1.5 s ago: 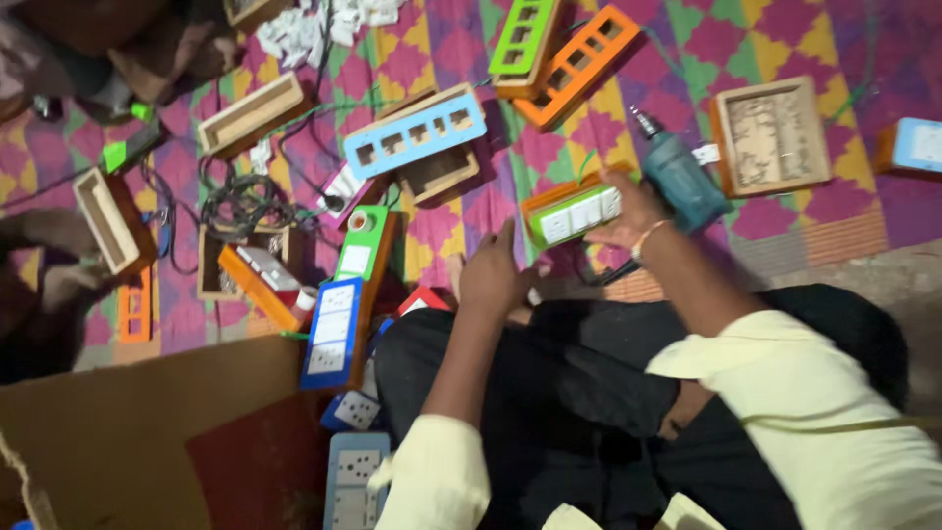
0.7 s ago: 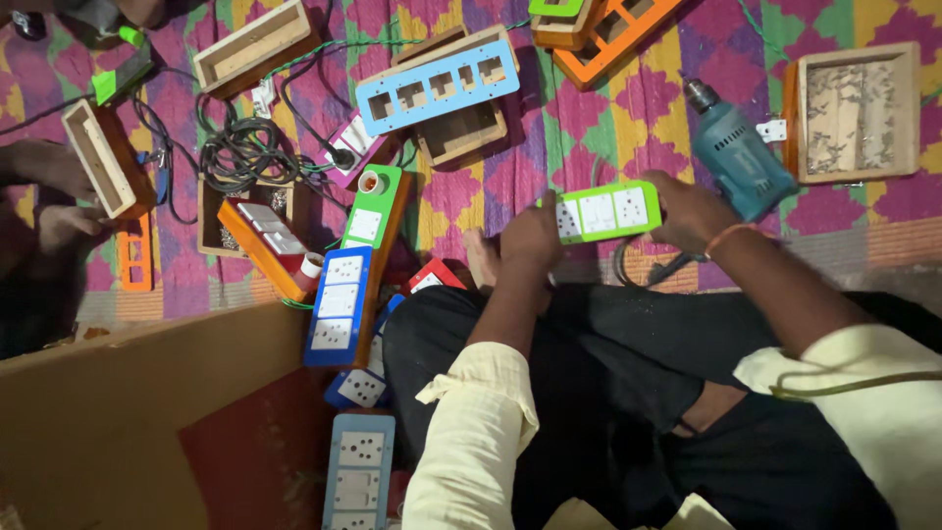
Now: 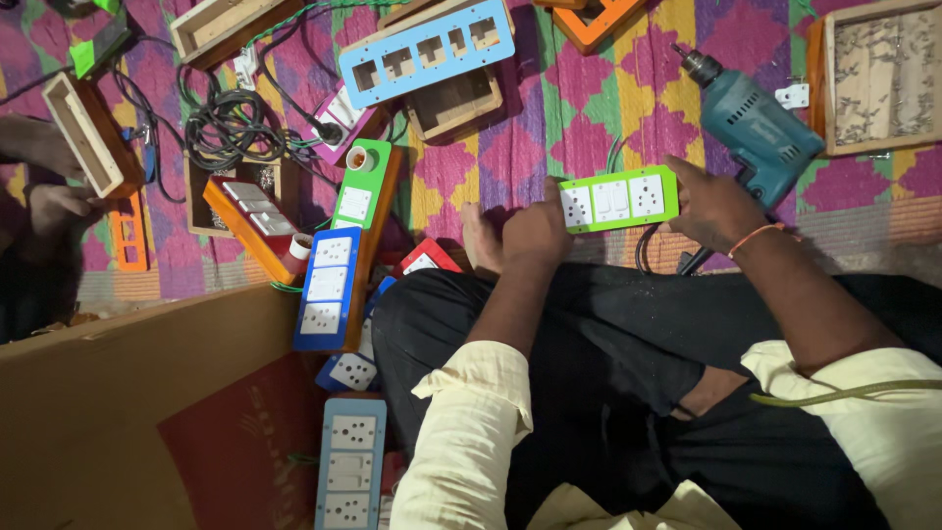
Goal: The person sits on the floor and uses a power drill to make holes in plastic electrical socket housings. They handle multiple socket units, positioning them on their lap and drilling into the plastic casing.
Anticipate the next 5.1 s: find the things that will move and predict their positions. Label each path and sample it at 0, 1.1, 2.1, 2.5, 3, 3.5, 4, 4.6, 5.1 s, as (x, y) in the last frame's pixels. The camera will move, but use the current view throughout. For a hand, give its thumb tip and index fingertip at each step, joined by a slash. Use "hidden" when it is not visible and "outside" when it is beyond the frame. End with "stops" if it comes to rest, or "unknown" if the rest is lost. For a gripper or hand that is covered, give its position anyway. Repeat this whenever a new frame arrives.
left hand: (562, 223)/(547, 180) (568, 225)/(547, 180) (562, 241)/(551, 186) (564, 237)/(552, 180) (577, 242)/(564, 181) (567, 235)/(564, 184) (572, 235)/(564, 180) stops
right hand: (666, 231)/(671, 156) (673, 232)/(671, 161) (673, 236)/(672, 162) (672, 237)/(671, 162) (672, 237)/(673, 163) (676, 229)/(672, 160) (847, 88)/(866, 57) (819, 166)/(822, 151) (826, 144)/(831, 143)

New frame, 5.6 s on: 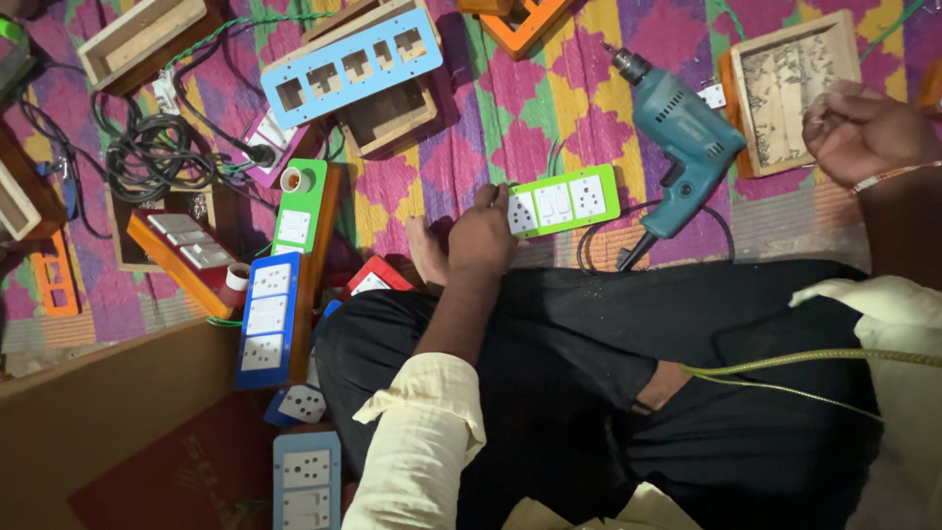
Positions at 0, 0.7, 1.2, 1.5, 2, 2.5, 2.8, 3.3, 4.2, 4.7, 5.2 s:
right hand: (812, 75)/(819, 85) (904, 44)/(873, 66) (782, 111)/(785, 111) (764, 118)/(776, 113) (747, 125)/(754, 127) (726, 126)/(725, 128) (600, 210)/(598, 206) (596, 220)/(598, 214) (594, 220)/(614, 213) (621, 176)/(616, 168) (616, 162)/(621, 169)

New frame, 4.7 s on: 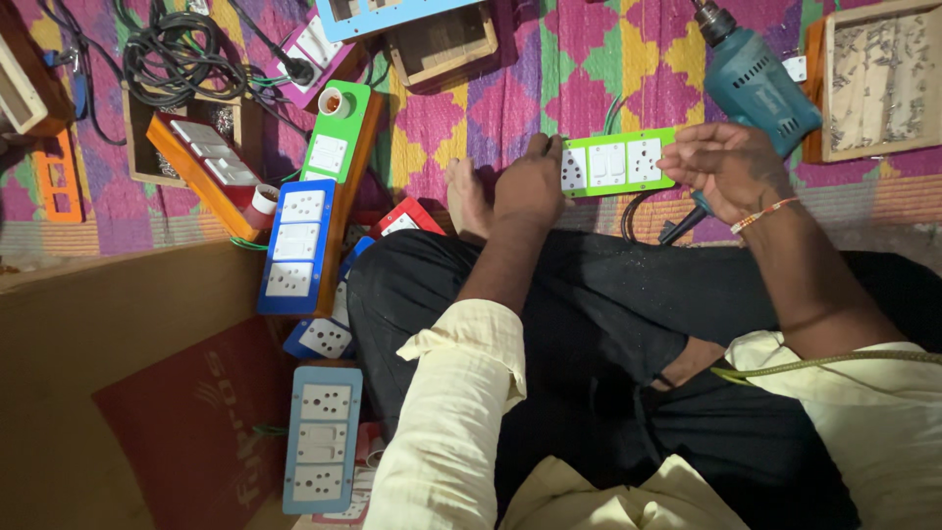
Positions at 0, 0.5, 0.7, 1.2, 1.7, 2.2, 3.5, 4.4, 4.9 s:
right hand: (684, 144)/(679, 134) (678, 129)/(682, 137) (681, 133)/(681, 139) (681, 133)/(680, 131) (687, 126)/(682, 115) (690, 122)/(689, 119) (676, 125)/(671, 120) (641, 132)/(653, 130) (634, 133)/(654, 132)

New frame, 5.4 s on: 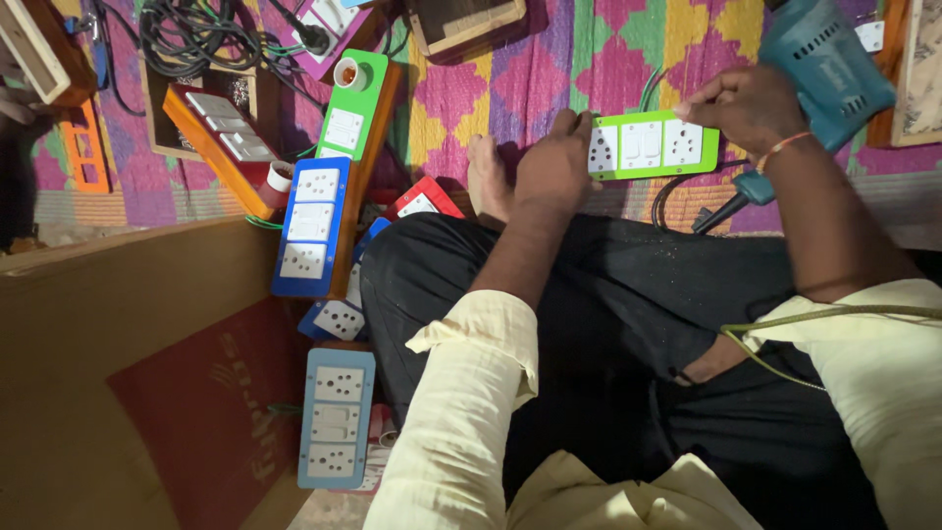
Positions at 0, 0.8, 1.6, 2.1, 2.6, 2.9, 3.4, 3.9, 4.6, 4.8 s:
left hand: (594, 185)/(588, 112) (593, 179)/(589, 111) (590, 182)/(588, 107) (587, 171)/(584, 114) (589, 154)/(585, 117) (588, 151)/(586, 116) (586, 146)/(586, 117) stops
right hand: (675, 104)/(686, 102) (688, 104)/(696, 99) (662, 153)/(667, 167) (625, 177)/(624, 168) (617, 174)/(612, 166) (617, 171)/(612, 164) (620, 174)/(622, 168) (619, 173)/(622, 170) (628, 164)/(624, 168) (629, 169)/(623, 172)

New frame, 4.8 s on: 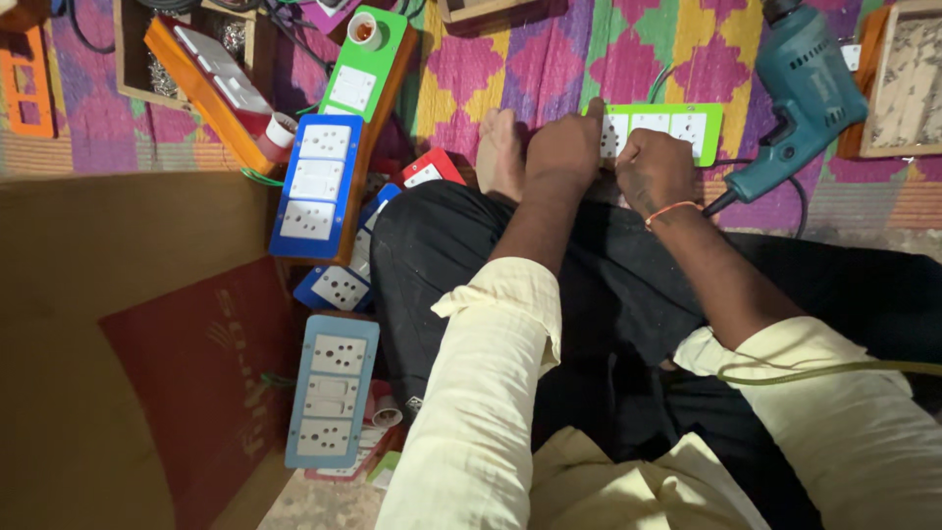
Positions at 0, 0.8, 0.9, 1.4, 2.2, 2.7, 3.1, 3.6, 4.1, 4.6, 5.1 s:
right hand: (629, 161)/(623, 163) (715, 162)/(701, 140) (720, 160)/(705, 140) (692, 148)/(687, 144) (659, 117)/(658, 112) (625, 101)/(624, 96) (618, 101)/(619, 101) (606, 114)/(613, 96) stops

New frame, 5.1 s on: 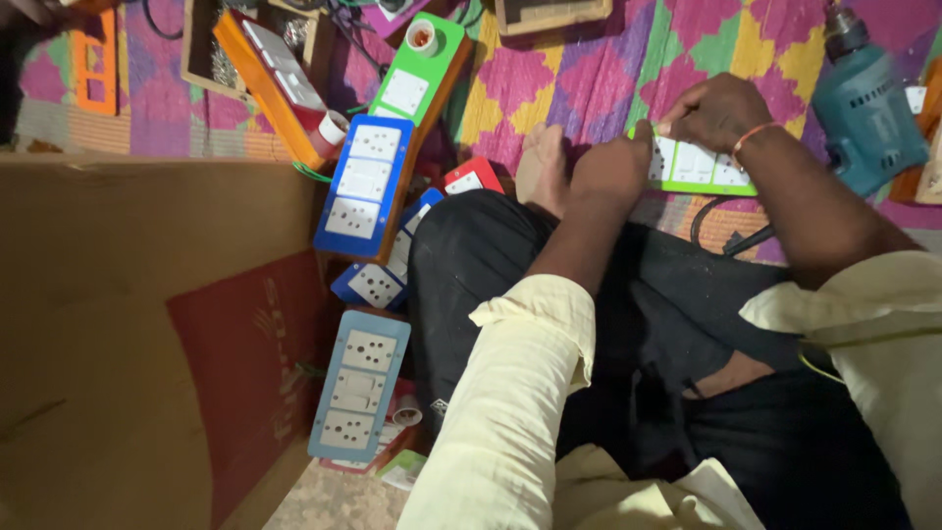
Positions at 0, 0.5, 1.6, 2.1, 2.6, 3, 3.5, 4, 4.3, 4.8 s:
teal power drill: (868, 122) (868, 122) (868, 122) (868, 122) (867, 125) (888, 98) outside (938, 175) (926, 162) (907, 153)
left hand: (638, 149)/(638, 133) (639, 148)/(638, 129) (639, 148)/(638, 131) (630, 160)/(636, 123) (647, 149)/(664, 122) (639, 152)/(656, 125) (648, 186)/(661, 125) (655, 162)/(665, 121) (659, 159)/(667, 120) (661, 148)/(666, 121)
right hand: (656, 132)/(658, 121) (657, 123)/(664, 116) (651, 130)/(657, 116) (912, 177)/(900, 195) (822, 157)/(807, 170) (901, 126)/(863, 109) outside (938, 240)/outside (932, 230)/outside (917, 202)/outside

